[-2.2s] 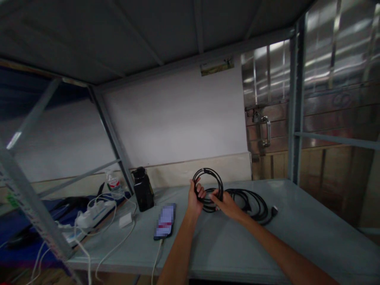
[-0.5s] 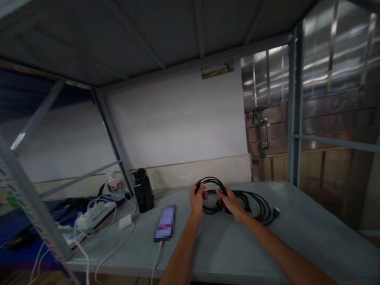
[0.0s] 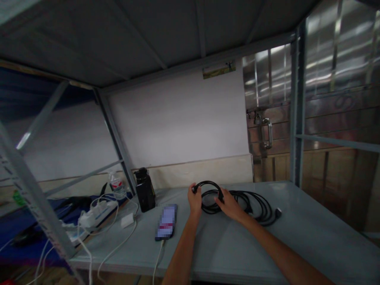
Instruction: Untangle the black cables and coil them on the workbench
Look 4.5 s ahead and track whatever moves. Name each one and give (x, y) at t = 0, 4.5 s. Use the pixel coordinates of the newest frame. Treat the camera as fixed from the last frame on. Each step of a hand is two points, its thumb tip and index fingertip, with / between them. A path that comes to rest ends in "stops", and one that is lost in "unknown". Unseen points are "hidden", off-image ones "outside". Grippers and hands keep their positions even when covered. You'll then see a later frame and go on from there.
thin black cable: (208, 192) (236, 201)
thick black cable: (254, 207) (262, 203)
left hand: (201, 185)/(196, 184) (248, 236)/(245, 214)
right hand: (215, 198)/(216, 190) (257, 221)/(255, 214)

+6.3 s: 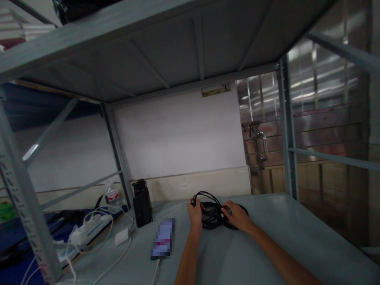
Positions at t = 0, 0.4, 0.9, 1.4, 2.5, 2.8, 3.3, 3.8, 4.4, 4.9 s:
thin black cable: (237, 215) (237, 215) (237, 215) (234, 208) (236, 203) (242, 190) (256, 184) (235, 191) (226, 198) (226, 198)
thick black cable: (209, 208) (210, 210) (211, 209) (212, 208) (203, 204) (205, 205) (217, 208) (218, 215) stops
coiled black cable: (210, 219) (210, 219) (210, 219) (210, 219) (203, 212) (204, 214) (213, 217) hidden hidden hidden
left hand: (199, 197)/(197, 199) (197, 209)/(192, 203) (198, 211)/(196, 202) (202, 208)/(198, 200) (216, 209)/(213, 196) (217, 211)/(214, 199) (227, 222)/(227, 208) (232, 211)/(227, 199) (214, 198)/(217, 195) (214, 196)/(218, 196)
right hand: (223, 209)/(222, 209) (224, 215)/(225, 210) (233, 229)/(233, 218) (233, 221)/(232, 214) (228, 205)/(229, 206) (239, 187)/(239, 193) (252, 184)/(250, 190) (228, 199)/(231, 200) (219, 214)/(219, 207) (220, 207)/(220, 212)

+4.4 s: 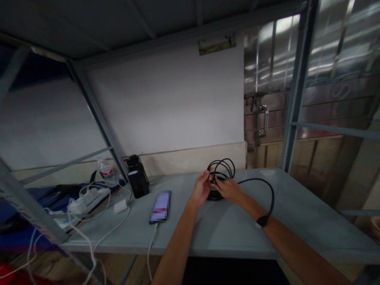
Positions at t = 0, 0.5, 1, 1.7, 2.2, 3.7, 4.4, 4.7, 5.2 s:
thin black cable: (221, 172) (221, 172) (221, 177) (218, 180) (218, 180) (218, 177) (219, 178) (217, 179) (215, 177)
left hand: (209, 172)/(212, 169) (208, 171)/(213, 170) (223, 181)/(222, 177) (210, 174)/(208, 173) (212, 177)/(212, 176) (207, 171)/(209, 172) (212, 173)/(214, 178) (214, 175)/(216, 174) (216, 178)/(215, 171)

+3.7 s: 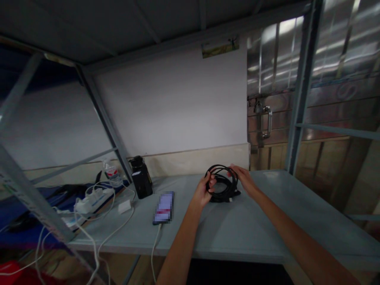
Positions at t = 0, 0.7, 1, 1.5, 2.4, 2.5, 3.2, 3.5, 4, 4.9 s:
left hand: (211, 172)/(212, 173) (216, 174)/(218, 180) (218, 176)/(219, 176) (219, 179)/(218, 172) (218, 178)/(214, 170) (220, 179)/(217, 172) (211, 174)/(211, 176) (209, 174)/(210, 176) (214, 177)/(216, 177) (215, 176)/(216, 178)
right hand: (232, 165)/(227, 169) (226, 171)/(224, 176) (224, 172)/(224, 179) (223, 172)/(222, 179) (222, 173)/(222, 177) (222, 173)/(222, 178) (221, 174)/(220, 179) (221, 173)/(220, 179) (220, 177)/(220, 182) (219, 178)/(221, 183)

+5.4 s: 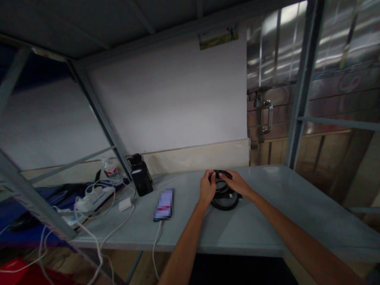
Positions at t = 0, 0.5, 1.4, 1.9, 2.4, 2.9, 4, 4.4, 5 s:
thick black cable: (224, 198) (224, 198) (224, 198) (224, 198) (224, 198) (224, 198) (224, 198) (224, 198) (225, 188)

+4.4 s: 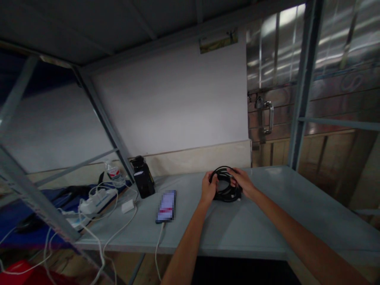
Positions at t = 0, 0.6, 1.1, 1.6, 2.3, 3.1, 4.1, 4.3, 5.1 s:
left hand: (216, 172)/(217, 175) (215, 172)/(215, 173) (215, 173)/(215, 175) (215, 174)/(216, 177) (219, 178)/(219, 178) (226, 179)/(220, 171) (236, 193)/(228, 194) (237, 193)/(228, 195) (233, 195)/(228, 196)
right hand: (226, 169)/(228, 173) (223, 173)/(228, 179) (222, 175)/(227, 180) (222, 176)/(225, 179) (222, 179)/(222, 180) (230, 166)/(233, 172) stops

